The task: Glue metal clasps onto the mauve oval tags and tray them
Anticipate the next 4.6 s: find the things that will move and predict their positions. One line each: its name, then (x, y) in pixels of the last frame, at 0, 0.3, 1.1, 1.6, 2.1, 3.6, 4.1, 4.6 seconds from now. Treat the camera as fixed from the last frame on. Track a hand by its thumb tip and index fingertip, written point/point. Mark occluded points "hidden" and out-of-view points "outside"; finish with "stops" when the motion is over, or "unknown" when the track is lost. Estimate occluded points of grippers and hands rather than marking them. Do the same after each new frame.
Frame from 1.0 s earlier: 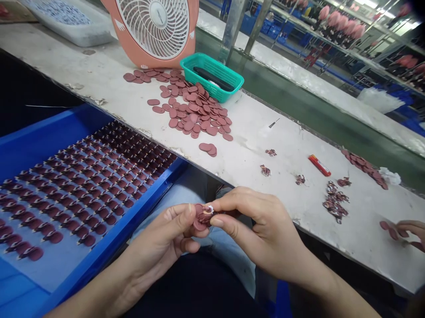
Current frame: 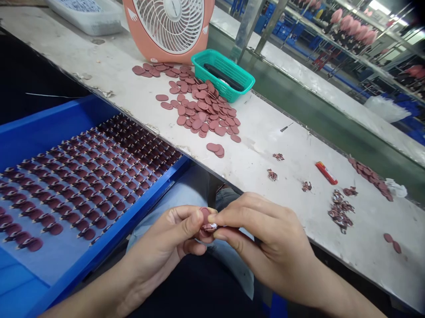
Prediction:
mauve oval tag: (205, 219) (201, 217) (199, 220) (195, 219) (189, 203) (54, 243) (64, 237) (64, 237)
metal clasp with mauve strap: (210, 227) (203, 227) (203, 227) (196, 228) (192, 214) (42, 243) (54, 231) (54, 231)
left hand: (211, 212)/(211, 228) (206, 209)/(209, 233) (205, 212)/(209, 226) (196, 210)/(203, 227) (166, 205)/(201, 206) (59, 238)/(53, 241) unknown
right hand: (217, 232)/(210, 227) (213, 232)/(205, 227) (218, 231)/(207, 213) (205, 233)/(199, 222) (198, 216)/(194, 209) (200, 217)/(194, 220) (243, 197)/(247, 190) (259, 142)/(265, 139)

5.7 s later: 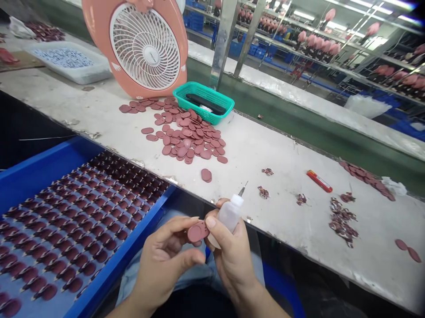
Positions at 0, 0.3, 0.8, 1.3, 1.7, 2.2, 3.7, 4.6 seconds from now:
mauve oval tag: (197, 232) (182, 233) (185, 236) (186, 246) (185, 246) (183, 245) hidden (185, 237)
translucent needle-tip glue bottle: (226, 221) (224, 230) (233, 244) (245, 263) (261, 286) (262, 284) (261, 179) (241, 169)
left hand: (202, 250)/(194, 223) (188, 233)/(185, 220) (179, 233)/(192, 221) (185, 248)/(193, 233) (183, 249)/(191, 233) (180, 249)/(189, 232) unknown
right hand: (207, 216)/(217, 204) (224, 229)/(226, 213) unknown

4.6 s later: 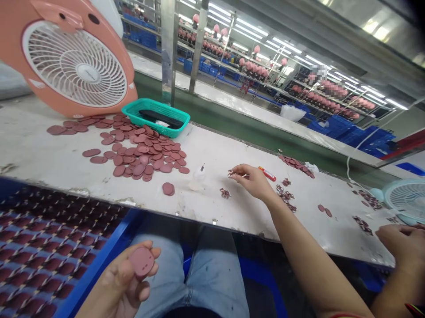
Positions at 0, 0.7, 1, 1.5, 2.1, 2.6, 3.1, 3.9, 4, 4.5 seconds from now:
mauve oval tag: (141, 261) (155, 285) (158, 281) (156, 280) (153, 283) (146, 295) (140, 299) (142, 289) (144, 288) (141, 255)
metal clasp with mauve strap: (230, 173) (174, 266) (173, 271) (171, 270) (168, 279) (168, 303) (166, 299) (164, 285) (165, 284) (162, 251)
left hand: (140, 252)/(148, 242) (152, 269)/(161, 293) (152, 268)/(160, 291) (154, 261)/(168, 276) (150, 269)/(165, 282) (146, 287)/(161, 294) (138, 289)/(156, 297) (144, 278)/(152, 293) (144, 276)/(153, 288) (119, 261)/(147, 258)
right hand: (230, 176)/(230, 174) (171, 286)/(168, 276) (170, 287)/(166, 281) (165, 289)/(163, 288) (164, 293)/(158, 293) (159, 315)/(149, 317) outside/(144, 289) (153, 303)/(148, 297) (152, 302)/(147, 299) (153, 265)/(146, 264)

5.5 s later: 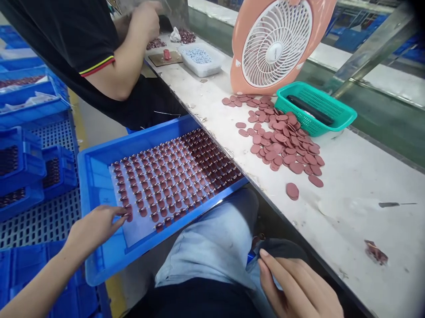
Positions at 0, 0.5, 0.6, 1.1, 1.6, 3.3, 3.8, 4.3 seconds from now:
mauve oval tag: (128, 215) (129, 218) (129, 218) hidden hidden (199, 238) stops
metal clasp with mauve strap: (126, 209) (126, 212) (126, 211) hidden hidden (195, 230) stops
mauve oval tag: (292, 191) (292, 191) (292, 191) (292, 191) (275, 204) (291, 261) (283, 259) (283, 259)
translucent needle-tip glue bottle: (364, 207) (364, 207) (364, 207) (364, 207) (389, 263) hidden hidden hidden
left hand: (129, 210)/(129, 214) (131, 207)/(127, 219) (131, 207)/(128, 219) (259, 197)/(264, 181) (275, 204)/(283, 205) (315, 271)/(296, 249) (301, 265)/(291, 249) (299, 265)/(290, 249)
right hand: (262, 257)/(263, 261) (265, 259)/(266, 264) (269, 260)/(271, 264) (331, 207)/(363, 199) (369, 255)/(355, 236) unknown

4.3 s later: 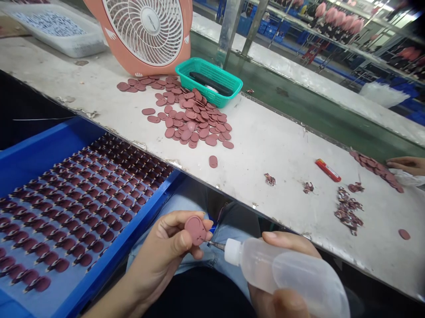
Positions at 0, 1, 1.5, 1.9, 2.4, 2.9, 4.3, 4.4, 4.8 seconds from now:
mauve oval tag: (195, 231) (195, 232) (189, 223) (190, 215) (190, 209) (191, 203) (205, 231) stops
metal clasp with mauve strap: (250, 92) (250, 92) (250, 92) (284, 104) (296, 108) (325, 116) (218, 232) (218, 234) (208, 238)
translucent needle-tip glue bottle: (289, 275) (284, 264) (296, 213) (260, 144) (256, 146) stops
left hand: (195, 231)/(198, 218) (196, 230)/(198, 219) (193, 220)/(193, 207) unknown
right hand: (286, 292)/(270, 240) (274, 272)/(266, 233) (350, 221)/(278, 192) (247, 161)/(249, 144) (292, 103)/(293, 102) (326, 119)/(320, 120) (220, 239)/(214, 236) (221, 241)/(213, 239) (216, 244)/(208, 242)

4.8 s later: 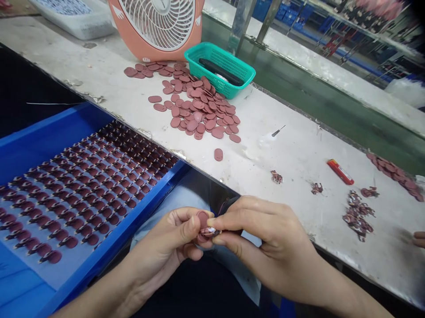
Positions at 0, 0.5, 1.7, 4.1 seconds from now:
mauve oval tag: (203, 223) (199, 225) (191, 231) hidden
metal clasp with mauve strap: (209, 231) (199, 236) (186, 256) hidden
left hand: (206, 215)/(209, 230) (202, 219)/(205, 233) (195, 225)/(198, 231) (183, 178)/(187, 164)
right hand: (217, 237)/(208, 234) (213, 236)/(204, 237) (201, 249)/(191, 249) (256, 159)/(273, 146)

